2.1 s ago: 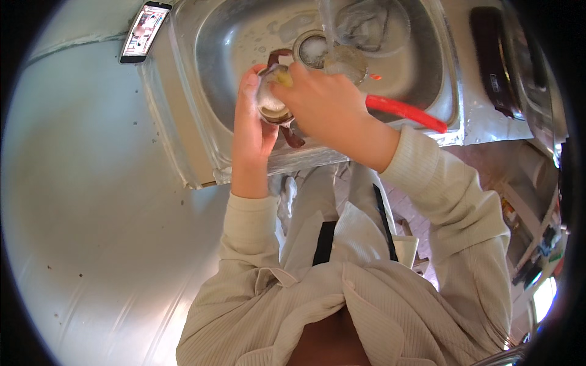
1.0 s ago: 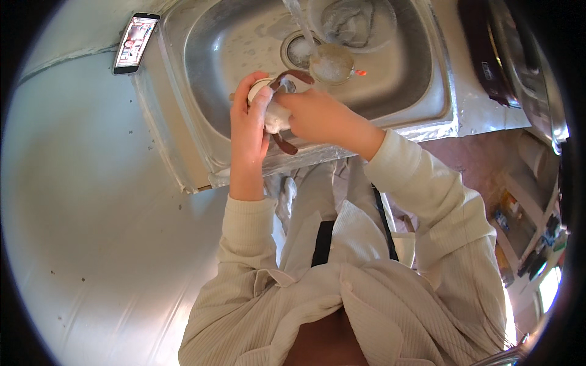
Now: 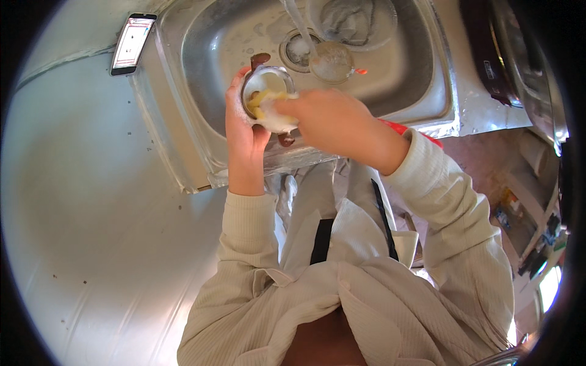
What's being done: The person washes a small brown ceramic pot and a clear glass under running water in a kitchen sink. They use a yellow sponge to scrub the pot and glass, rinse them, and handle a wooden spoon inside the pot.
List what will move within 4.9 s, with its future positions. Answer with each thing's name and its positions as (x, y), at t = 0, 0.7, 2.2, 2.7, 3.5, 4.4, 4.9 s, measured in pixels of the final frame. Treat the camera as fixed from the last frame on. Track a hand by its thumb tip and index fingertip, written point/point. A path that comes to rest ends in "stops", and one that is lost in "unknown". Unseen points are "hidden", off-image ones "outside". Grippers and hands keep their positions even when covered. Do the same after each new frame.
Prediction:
cream cup lid with brown handles: (266, 93) (249, 90) (251, 98) (258, 100) (274, 86) (300, 77) (301, 86)
yellow sponge brush with red handle: (330, 119) (326, 103) (301, 122) (395, 33) (402, 31) stops
thin wire brush with orange tip: (357, 70) (357, 70) (357, 70) (357, 70) (328, 89) hidden hidden
left hand: (230, 78)/(248, 68) (216, 82)/(233, 68) (238, 92)/(234, 79) (225, 92)/(243, 81) (236, 78)/(258, 66) (279, 75)/(285, 50) (248, 67)/(250, 52)
right hand: (298, 125)/(284, 114) (281, 109)/(262, 87) (310, 127)/(284, 110) (379, 21)/outside (379, 102)/(379, 85) (391, 90)/(381, 87) (347, 96)/(338, 101)

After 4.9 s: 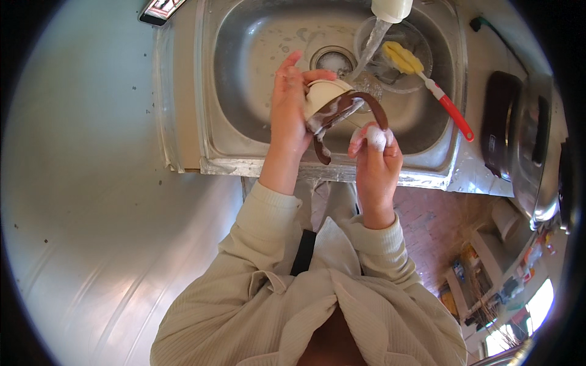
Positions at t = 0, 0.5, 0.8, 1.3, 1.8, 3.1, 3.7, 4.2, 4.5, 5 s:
cream cup lid with brown handles: (331, 104) (310, 101) (306, 100) (307, 98) (306, 96) (298, 101) (299, 101) (296, 98) stops
thin wire brush with orange tip: hidden (335, 135) (330, 140) (346, 106) (332, 128) (322, 107) (335, 106) (325, 108) (316, 99) (320, 109)
left hand: (290, 67)/(293, 52) (268, 76)/(289, 68) (269, 77)/(287, 68) (267, 74)/(288, 66) (263, 73)/(282, 65) (259, 73)/(277, 51) (261, 74)/(278, 55) (257, 74)/(276, 52) (258, 81)/(271, 59) (260, 77)/(271, 54)
right hand: (371, 129)/(361, 131) (356, 165)/(353, 156) (347, 176)/(345, 161) (379, 134)/(384, 116) (365, 163)/(362, 155) (349, 155)/(339, 127) (361, 151)/(350, 122) (355, 156)/(342, 124) (345, 152)/(331, 123) (349, 157)/(331, 127)

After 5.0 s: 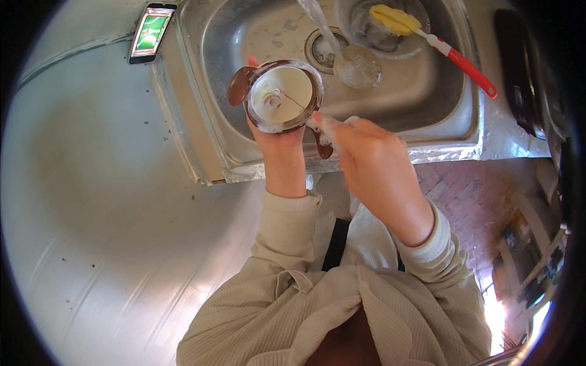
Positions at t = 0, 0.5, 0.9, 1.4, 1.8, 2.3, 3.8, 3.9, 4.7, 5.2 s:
cream cup lid with brown handles: (283, 96) (287, 92) (290, 94) (270, 101) (270, 97) (290, 97) (248, 91) (247, 89) (283, 99) (280, 92)
yellow sponge brush with red handle: (435, 42) (435, 42) (435, 42) (435, 42) (435, 42) (436, 45) (251, 63) (252, 63) (287, 71) (297, 71)
thin wire brush with orange tip: (299, 104) (292, 88) (307, 98) (385, 88) (383, 73) (378, 54) stops
left hand: (244, 86)/(249, 60) (248, 79)/(265, 61) (237, 78)/(255, 61) (234, 94)/(249, 80) (243, 93)/(261, 73) (303, 115)/(271, 70) (239, 120)/(241, 85) (244, 116)/(236, 83) (272, 98)/(259, 98) (274, 88)/(257, 92)
right hand: (349, 146)/(320, 118) (351, 109)/(323, 93) (358, 117)/(334, 101) (410, 115)/(399, 96) (362, 70)/(356, 51) (399, 23)/(389, 3) (265, 77)/(241, 37) (268, 76)/(244, 38) (280, 76)/(285, 54) (290, 84)/(297, 60)

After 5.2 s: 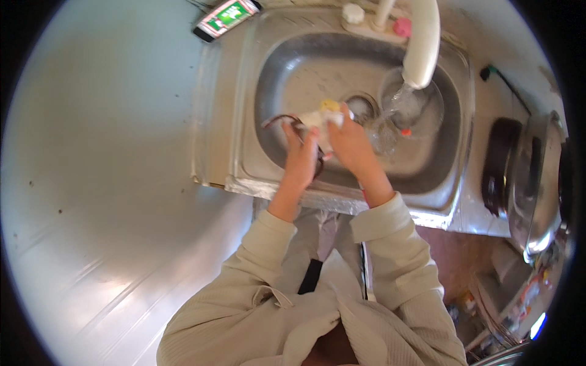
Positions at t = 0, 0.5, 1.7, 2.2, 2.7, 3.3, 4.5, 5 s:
cream cup lid with brown handles: (311, 130) (303, 132) (313, 132) (320, 135) (299, 120) (304, 110) (288, 125) (296, 138)
yellow sponge brush with red handle: (335, 119) (323, 126) (351, 162) (364, 153) (331, 149) (346, 178) (350, 166) (335, 132)
left hand: (314, 125)/(287, 121) (306, 126)/(284, 117) (327, 153)/(317, 109) (320, 135)/(306, 108) (298, 121)/(277, 111) (275, 110)/(301, 96) (265, 116)/(291, 106) (273, 125)/(298, 119)
right hand: (325, 127)/(336, 110) (316, 130)/(329, 113) (330, 148)/(332, 123) (347, 137)/(350, 113) (326, 159)/(341, 136) (326, 147)/(319, 143) (343, 140)/(336, 134) (323, 139)/(332, 122)

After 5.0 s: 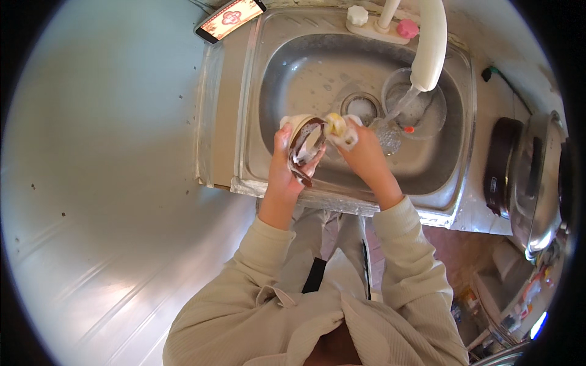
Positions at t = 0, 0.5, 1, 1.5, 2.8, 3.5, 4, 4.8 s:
cream cup lid with brown handles: (305, 139) (319, 143) (375, 101) (348, 96) (395, 131) (394, 133) (395, 132) (382, 108)
yellow sponge brush with red handle: (342, 134) (368, 169) (440, 122) (440, 134) stops
left hand: (283, 126)/(306, 120) (288, 134)/(313, 116) (356, 82)/(374, 85) (323, 88)/(346, 82) (399, 117)/(394, 116) (398, 117)/(394, 115) (399, 123)/(395, 115) (376, 88)/(370, 84)
right hand: (331, 141)/(339, 123) (349, 144)/(358, 130) (421, 97)/(433, 83) (366, 73)/(366, 63) (398, 149)/(385, 147) (395, 149)/(383, 148) (396, 148)/(384, 144) (393, 117)/(379, 127)

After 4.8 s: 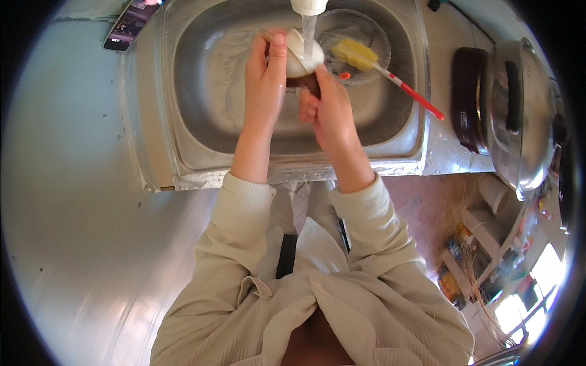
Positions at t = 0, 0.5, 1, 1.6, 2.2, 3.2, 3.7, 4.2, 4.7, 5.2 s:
cream cup lid with brown handles: (300, 58) (279, 26) (292, 43) (308, 59) (291, 69) (300, 68) (286, 70) (288, 68) (322, 52) (330, 60)
left hand: (283, 37)/(281, 35) (258, 29)/(287, 26) (257, 43)/(305, 33) (269, 60)/(325, 47) (255, 70)/(308, 54) (289, 68)/(289, 57) (291, 78)/(271, 53) (304, 89)/(273, 37) (322, 42)/(277, 7) (280, 33)/(303, 40)
right hand: (318, 65)/(304, 80) (270, 56)/(279, 45) (301, 85)/(308, 76) (312, 103)/(319, 99) (304, 108)/(311, 105) (315, 93)/(312, 80) (296, 47)/(294, 39) (300, 54)/(286, 49) (333, 51)/(319, 43) (349, 55)/(335, 46)

